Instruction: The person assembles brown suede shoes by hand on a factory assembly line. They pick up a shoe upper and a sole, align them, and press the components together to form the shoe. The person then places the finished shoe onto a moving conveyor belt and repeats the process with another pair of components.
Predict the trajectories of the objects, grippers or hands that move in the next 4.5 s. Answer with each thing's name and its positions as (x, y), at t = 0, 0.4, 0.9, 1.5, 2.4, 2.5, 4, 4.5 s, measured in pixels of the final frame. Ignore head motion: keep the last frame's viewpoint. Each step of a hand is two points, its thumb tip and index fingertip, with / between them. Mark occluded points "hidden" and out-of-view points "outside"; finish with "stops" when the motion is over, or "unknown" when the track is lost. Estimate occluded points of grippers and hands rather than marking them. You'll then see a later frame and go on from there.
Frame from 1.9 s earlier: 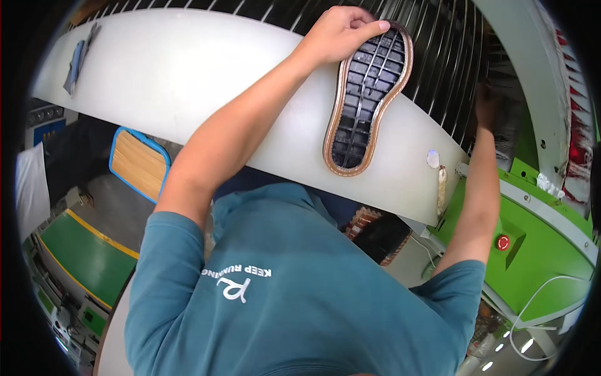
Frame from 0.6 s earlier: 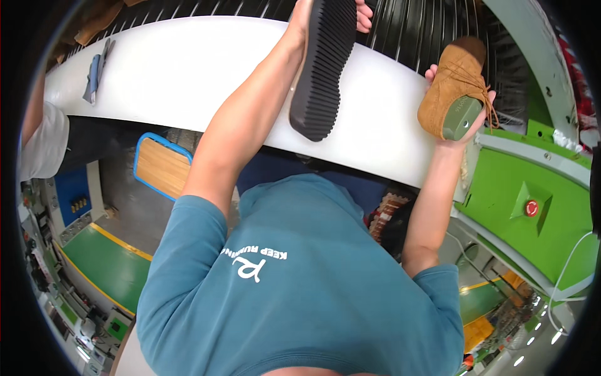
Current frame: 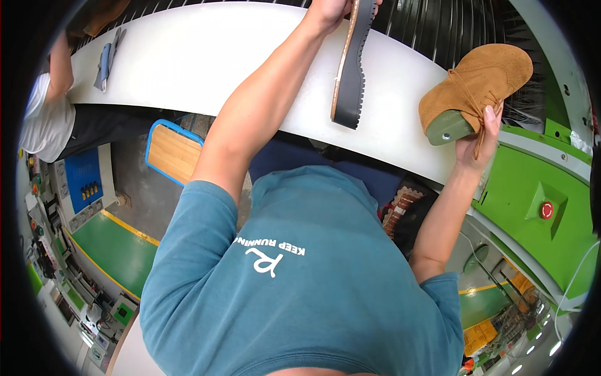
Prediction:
black rubber sole with brown welt: (352, 64) (355, 64) (368, 56) (382, 46) (416, 68) (418, 64) (440, 27) (440, 38)
brown suede shoe upper on green last: (472, 91) (472, 97) (474, 102) (475, 101) (469, 110) (470, 112) (403, 123) (408, 133)
left hand: outside outside outside outside (440, 22)/outside (442, 25)/outside (461, 116)/(465, 12) (454, 122)/(463, 23)
right hand: (492, 107)/(491, 79) (482, 113)/(496, 83) (484, 122)/(502, 97) (459, 120)/(497, 106) (426, 140)/(479, 125) (423, 146)/(479, 130) (360, 187)/(434, 132) (357, 187)/(428, 135)

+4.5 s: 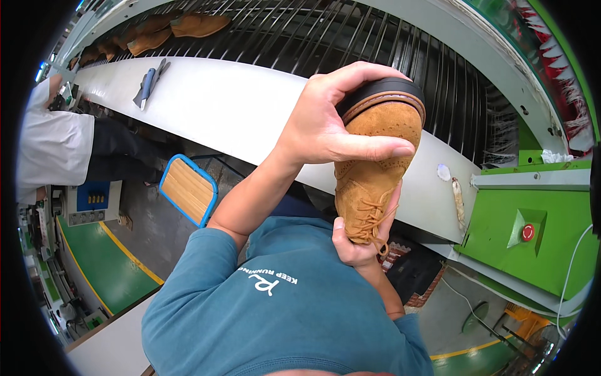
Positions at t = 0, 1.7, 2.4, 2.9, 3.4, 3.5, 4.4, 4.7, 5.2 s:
black rubber sole with brown welt: (383, 94) hidden (386, 98) (383, 100) (383, 102) (383, 102) (419, 121) (413, 120) (408, 114)
brown suede shoe upper on green last: (374, 171) (375, 174) (376, 173) (375, 172) (376, 174) (376, 174) (434, 170) (428, 168) (427, 163)
right hand: (338, 224)/(398, 179) (340, 225)/(397, 181) (341, 225)/(397, 180) (341, 225)/(397, 180) (342, 224)/(399, 180) (342, 223)/(399, 180) (408, 221)/(428, 176) (409, 218)/(426, 172) (408, 215)/(423, 174)

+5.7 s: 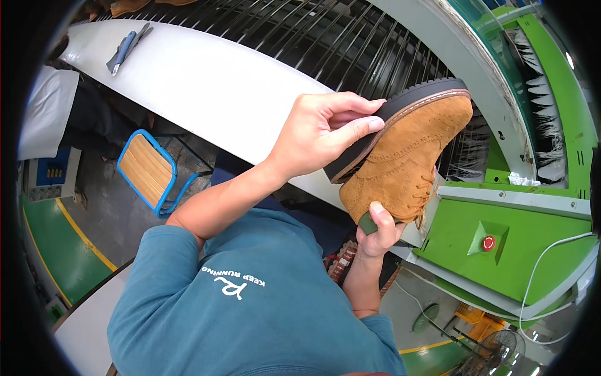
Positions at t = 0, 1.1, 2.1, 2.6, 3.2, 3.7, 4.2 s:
black rubber sole with brown welt: (394, 111) (341, 157) (417, 147) (414, 125) (409, 125) (411, 124) (423, 120)
brown suede shoe upper on green last: (402, 162) (328, 191) (386, 123) (366, 115) (367, 120) (371, 121) (388, 129)
left hand: (374, 125)/(380, 108) (298, 197)/(322, 147) (374, 156)/(386, 66) (370, 146)/(372, 84) (364, 146)/(362, 87) (367, 150)/(363, 90) (371, 161)/(373, 98)
right hand: (375, 209)/(404, 172) (344, 242)/(347, 196) (397, 148)/(429, 74) (467, 126)/(412, 62) (442, 104)/(403, 64) (446, 106)/(403, 61) (438, 114)/(415, 70)

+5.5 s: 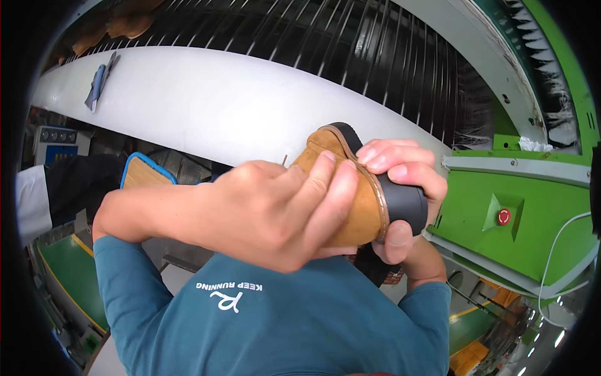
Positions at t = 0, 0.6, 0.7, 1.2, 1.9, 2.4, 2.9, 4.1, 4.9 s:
black rubber sole with brown welt: (390, 193) (341, 178) (342, 179) (330, 192) (361, 171) (253, 157) (268, 184) (279, 117) (293, 125)
brown suede shoe upper on green last: (347, 193) (317, 151) (318, 152) (320, 156) (339, 144) (265, 132) (270, 145) (242, 131) (254, 142)
left hand: (342, 231)/(339, 168) (286, 223)/(295, 160) (294, 214)/(296, 159) (297, 207)/(298, 161) (310, 199)/(303, 127) (225, 162)/(214, 111) (248, 188)/(246, 119) (198, 48)/(237, 62) (216, 52)/(240, 58)
right hand: (389, 237)/(399, 173) (277, 230)/(291, 185) (283, 224)/(300, 176) (347, 188)/(347, 131) (370, 181)/(370, 81) (292, 190)/(301, 109) (282, 187)/(295, 118) (260, 200)/(248, 188) (255, 100)/(287, 109)

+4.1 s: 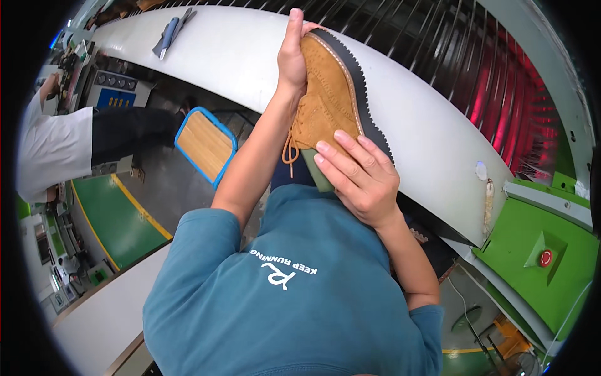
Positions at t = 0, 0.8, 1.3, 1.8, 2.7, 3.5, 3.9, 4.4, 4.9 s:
black rubber sole with brown welt: (362, 99) (372, 111) (365, 87) hidden hidden hidden hidden hidden hidden
brown suede shoe upper on green last: (324, 103) (332, 118) (334, 103) hidden hidden hidden hidden hidden hidden
left hand: (289, 14)/(327, 36) (305, 23)/(329, 34) (306, 11)/(336, 30) outside (334, 75)/(333, 60) (327, 73)/(325, 60) (328, 74)/(326, 61) (334, 74)/(331, 60) (336, 77)/(334, 63)
right hand: (329, 175)/(321, 160) (345, 75)/(373, 91) (350, 175)/(346, 140) unknown

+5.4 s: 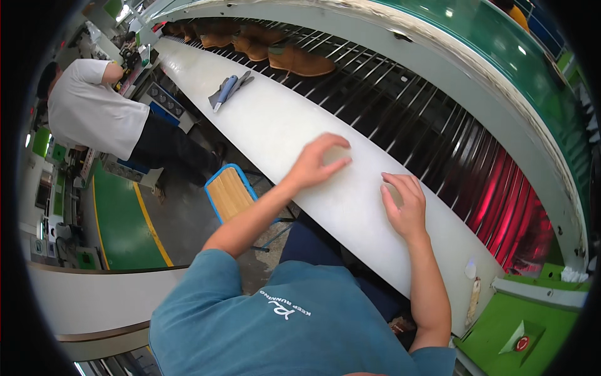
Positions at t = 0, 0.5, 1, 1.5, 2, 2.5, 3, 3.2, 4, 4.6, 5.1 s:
brown suede shoe with black sole: (250, 48) (250, 48) (249, 45) (248, 50) (345, 198) (336, 194) (336, 191) (333, 190) (347, 170) (341, 171) (343, 172)
left hand: (344, 155)/(343, 140) (267, 45)/(244, 53) (263, 46)/(244, 57) (256, 50)/(246, 51) (309, 194)/(338, 160) (306, 198)/(300, 160) (307, 195)/(300, 156) (310, 193)/(303, 156) (285, 140)/(307, 144) (272, 139)/(295, 144) (269, 144)/(297, 150)
right hand: (385, 189)/(386, 176) (407, 196)/(415, 174) (406, 191)/(414, 171) (410, 192)/(419, 169) (367, 245)/(412, 151) (360, 229)/(406, 150) (371, 249)/(410, 152) (374, 253)/(409, 153) (432, 173)/(400, 192) (420, 175)/(394, 201) (406, 188)/(388, 202)

